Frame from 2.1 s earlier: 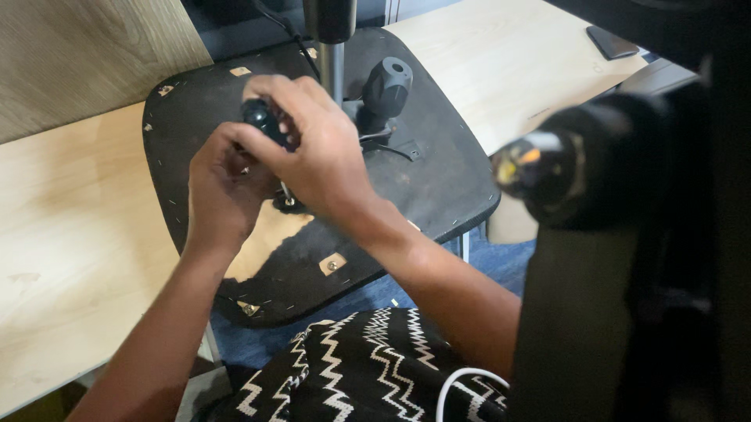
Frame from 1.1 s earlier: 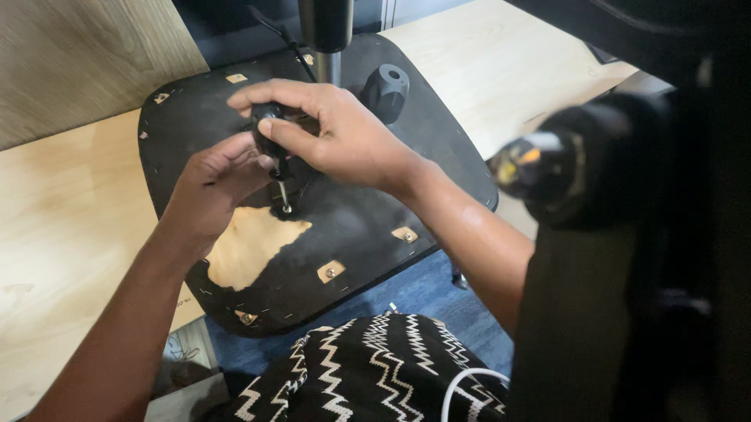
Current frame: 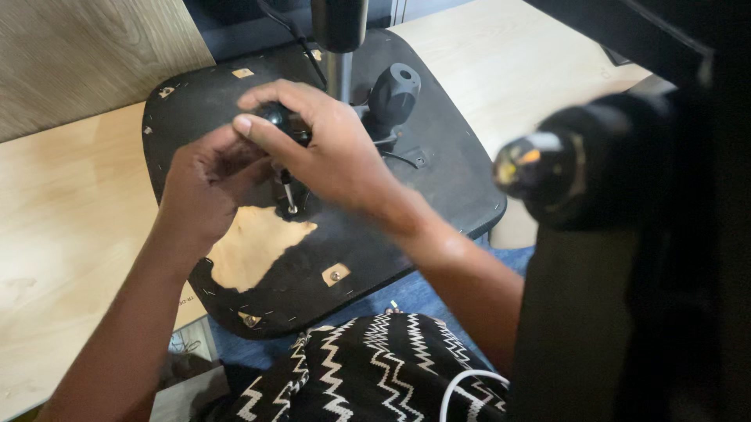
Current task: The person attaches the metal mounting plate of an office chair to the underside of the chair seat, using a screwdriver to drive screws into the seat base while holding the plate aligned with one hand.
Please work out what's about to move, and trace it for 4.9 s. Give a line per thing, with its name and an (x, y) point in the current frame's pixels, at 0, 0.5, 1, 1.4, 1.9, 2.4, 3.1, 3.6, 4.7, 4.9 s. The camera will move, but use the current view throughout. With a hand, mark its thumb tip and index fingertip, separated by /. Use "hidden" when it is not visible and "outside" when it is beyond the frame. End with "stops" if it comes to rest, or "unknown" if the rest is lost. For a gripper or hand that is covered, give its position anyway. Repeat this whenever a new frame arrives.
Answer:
left hand: (271, 166)/(273, 143) (276, 166)/(263, 147) (281, 172)/(276, 140) (278, 167)/(292, 150) (278, 154)/(268, 141) (293, 160)/(278, 139) (273, 162)/(274, 144) (281, 161)/(275, 137) (281, 163)/(278, 147) (274, 157)/(261, 134)
right hand: (241, 125)/(243, 98) (246, 135)/(257, 107) (250, 127)/(255, 98) (259, 123)/(240, 105) (238, 129)/(246, 98) (253, 139)/(274, 107) (244, 128)/(244, 92) (243, 138)/(260, 107) (236, 141)/(271, 107) (251, 145)/(249, 99)

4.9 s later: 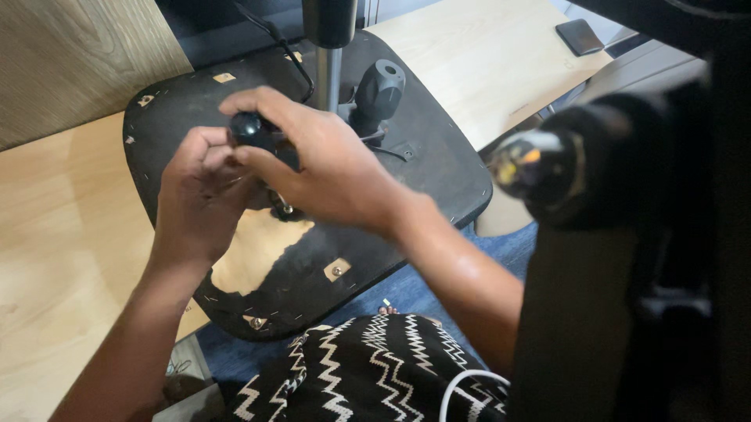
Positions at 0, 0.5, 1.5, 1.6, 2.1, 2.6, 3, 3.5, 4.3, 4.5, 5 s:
black-handled screwdriver: (258, 150) (268, 148) (275, 141) (273, 142) (284, 138) (295, 143) (310, 141) (331, 136) (307, 149) (295, 146) (276, 149)
small silver screw: (287, 210) (287, 210) (285, 205) (287, 207) (293, 208) (303, 203) (318, 199) (330, 196) (311, 201) (306, 200) (297, 202)
left hand: (262, 167)/(247, 145) (268, 167)/(253, 145) (279, 174)/(275, 142) (273, 175)/(269, 140) (291, 181)/(280, 146) (296, 169)/(295, 141) (304, 155)/(299, 133) (316, 162)/(323, 149) (304, 164)/(301, 138) (304, 179)/(293, 141) (287, 182)/(275, 135)
right hand: (239, 156)/(235, 111) (243, 156)/(263, 110) (255, 144)/(275, 124) (241, 140)/(276, 116) (257, 137)/(284, 110) (283, 126)/(276, 98) (308, 126)/(300, 92) (307, 131)/(327, 88) (301, 136)/(289, 109) (273, 148)/(292, 124) (262, 160)/(286, 129)

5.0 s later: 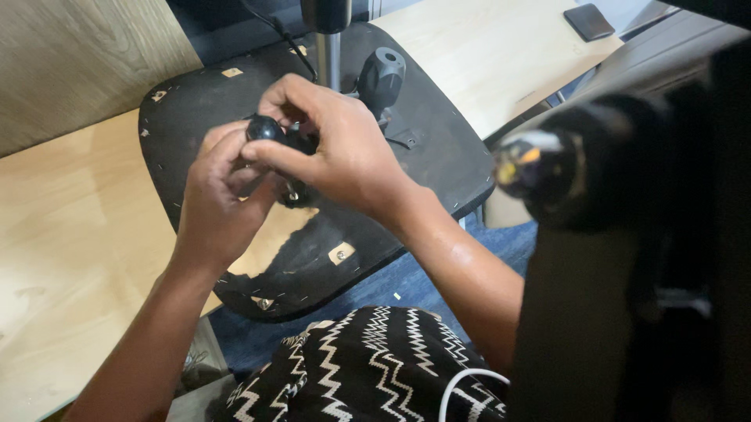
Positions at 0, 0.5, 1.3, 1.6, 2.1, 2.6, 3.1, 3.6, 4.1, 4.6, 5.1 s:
small silver screw: (293, 196) (287, 201) (282, 200) (284, 199) (287, 200) (294, 205) (297, 207) stops
left hand: (284, 176)/(269, 127) (268, 165)/(266, 135) (286, 163)/(253, 132) (274, 163)/(272, 138) (275, 167)/(274, 136) (286, 171)/(262, 141) (279, 167)/(263, 135) (279, 179)/(254, 143) (266, 179)/(264, 142) (274, 166)/(263, 138) (276, 161)/(271, 139)
right hand: (255, 154)/(280, 121) (249, 141)/(250, 108) (242, 153)/(278, 121) (265, 139)/(249, 113) (254, 144)/(256, 102) (244, 155)/(258, 103) (247, 161)/(267, 126) (249, 153)/(263, 118) (265, 151)/(250, 109) (266, 149)/(251, 114) (244, 158)/(248, 115)

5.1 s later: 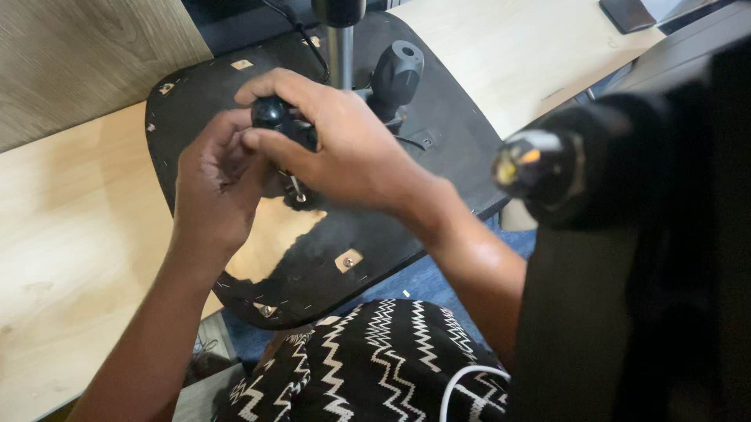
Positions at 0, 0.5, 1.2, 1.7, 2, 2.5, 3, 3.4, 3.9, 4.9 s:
left hand: (280, 148)/(276, 125) (281, 152)/(268, 127) (280, 152)/(272, 127) (284, 152)/(253, 120) (280, 167)/(276, 129) (281, 152)/(279, 127) (283, 156)/(276, 121) (295, 157)/(274, 121) (290, 164)/(274, 131) (282, 140)/(282, 103)
right hand: (246, 142)/(251, 99) (245, 134)/(270, 98) (258, 130)/(263, 85) (255, 147)/(271, 102) (278, 133)/(260, 98) (271, 138)/(256, 103) (256, 144)/(262, 100) (252, 135)/(283, 103) (258, 140)/(250, 105) (250, 143)/(249, 105)

